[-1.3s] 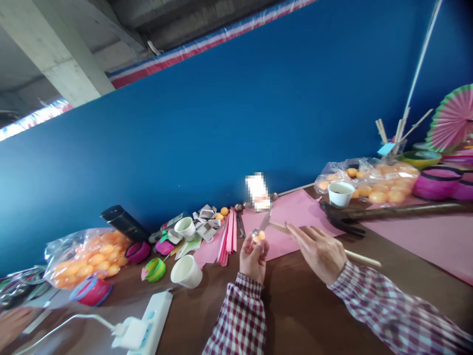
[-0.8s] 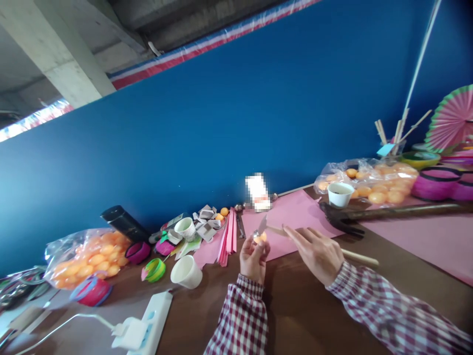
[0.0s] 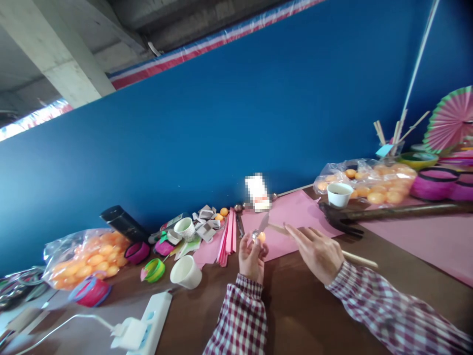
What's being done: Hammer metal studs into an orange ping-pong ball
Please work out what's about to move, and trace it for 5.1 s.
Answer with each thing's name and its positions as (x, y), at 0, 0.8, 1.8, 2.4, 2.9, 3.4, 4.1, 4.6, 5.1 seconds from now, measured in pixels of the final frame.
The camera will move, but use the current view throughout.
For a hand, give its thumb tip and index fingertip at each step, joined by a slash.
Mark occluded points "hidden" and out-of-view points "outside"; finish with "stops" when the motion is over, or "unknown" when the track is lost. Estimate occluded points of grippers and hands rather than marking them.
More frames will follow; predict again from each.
small hammer with light wooden handle: (313, 242) (312, 241) (312, 242) (313, 242) (315, 241) (312, 244) (312, 241) (310, 243) (330, 230)
right hand: (297, 239)/(285, 223) (298, 238)/(285, 223) (298, 238)/(286, 223) (299, 237)/(287, 222) (300, 237)/(288, 221) (298, 239)/(284, 224) (297, 239)/(285, 223) (297, 239)/(285, 224) (310, 225)/(299, 212)

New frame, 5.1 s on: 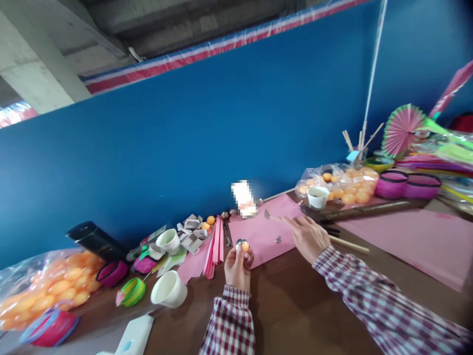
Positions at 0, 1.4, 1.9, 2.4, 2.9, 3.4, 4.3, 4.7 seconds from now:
orange ping-pong ball with metal studs: (242, 246) (254, 248) (255, 246) (258, 247) (257, 246) (259, 247) stops
small hammer with light wooden handle: (310, 232) (313, 233) (320, 239) stops
left hand: (242, 246)/(244, 245) (254, 251)/(252, 241) (253, 249)/(251, 238) (255, 249)/(253, 239) (248, 246)/(252, 238) (258, 250)/(254, 239) (262, 252)/(257, 240) (262, 252)/(257, 240)
right hand: (294, 228)/(282, 216) (286, 232)/(283, 232) (271, 249)/(270, 252) (269, 250)/(269, 251) (271, 244)/(272, 247) (269, 247)/(269, 249) (269, 248)/(267, 251) (269, 248)/(265, 249)

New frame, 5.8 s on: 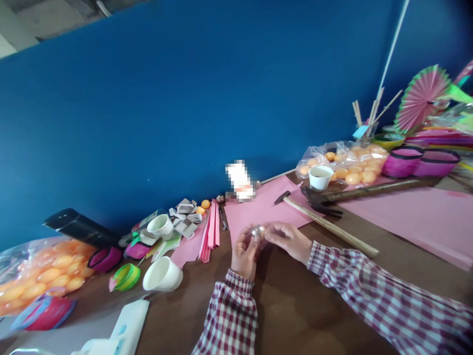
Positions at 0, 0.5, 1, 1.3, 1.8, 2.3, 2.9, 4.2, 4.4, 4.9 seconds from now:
left hand: (258, 237)/(254, 225) (259, 237)/(254, 225) (259, 238)/(254, 224) (258, 238)/(254, 224) (260, 237)/(255, 225) (258, 236)/(255, 224) (258, 236)/(256, 225) (253, 234)/(253, 227) (246, 232)/(248, 225) (246, 234)/(247, 224)
right hand: (266, 235)/(261, 234) (265, 236)/(263, 238) (266, 237)/(264, 228) (266, 237)/(259, 227) (265, 236)/(259, 228) (265, 233)/(261, 228) (265, 240)/(259, 226) (270, 231)/(264, 220) (286, 210)/(278, 204) (281, 220)/(279, 224)

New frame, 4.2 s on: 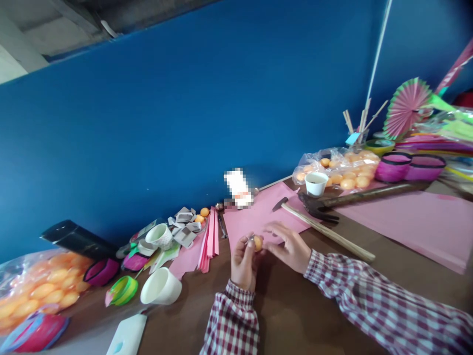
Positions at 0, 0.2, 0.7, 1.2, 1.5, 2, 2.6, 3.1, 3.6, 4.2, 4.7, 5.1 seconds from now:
orange ping-pong ball with metal studs: (255, 242) (250, 239) (251, 238) (252, 238) (244, 236) (234, 237) (236, 237) stops
small hammer with light wooden handle: (319, 227) (319, 227) (319, 227) (319, 227) (313, 221) (308, 218) (298, 226) (293, 237) stops
left hand: (252, 242)/(251, 234) (245, 239)/(247, 232) (245, 241)/(246, 232) (247, 241)/(246, 231) (241, 240)/(238, 231) (235, 239)/(228, 230) (239, 239)/(232, 231) stops
right hand: (269, 239)/(262, 227) (284, 217)/(276, 211) (279, 226)/(278, 230) (280, 225)/(276, 227) (300, 214)/(285, 205) (306, 219)/(286, 204) (284, 227)/(274, 220) (277, 235)/(265, 221) (278, 235)/(265, 219) (276, 237)/(264, 222) (278, 234)/(266, 218) (276, 237)/(263, 221)

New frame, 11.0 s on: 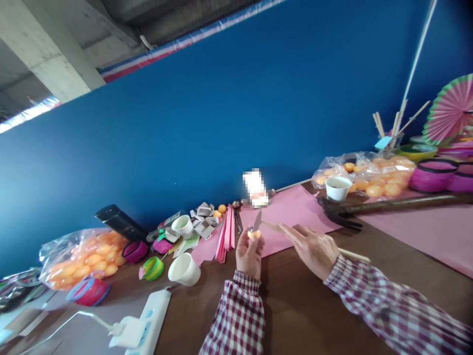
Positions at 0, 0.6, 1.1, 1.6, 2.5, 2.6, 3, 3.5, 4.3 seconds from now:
orange ping-pong ball with metal studs: (253, 234) (254, 233) (252, 233) (253, 234) (262, 234) (262, 235) (264, 236) (264, 233) (270, 237)
small hammer with light wooden handle: (307, 238) (307, 237) (309, 233) (309, 234) (329, 228) stops
left hand: (255, 235)/(249, 225) (252, 235)/(248, 227) (250, 235)/(250, 229) (250, 234)/(254, 234) (258, 237)/(260, 235) (259, 237)/(260, 235) (261, 238)/(262, 235) (262, 238)/(258, 226) (270, 240)/(265, 231)
right hand: (295, 235)/(282, 221) (294, 234)/(283, 220) (295, 233)/(283, 218) (296, 233)/(282, 219) (310, 221)/(300, 217) (302, 224)/(294, 220) (295, 226)/(295, 230) (285, 238)/(283, 242) (281, 238)/(281, 240)

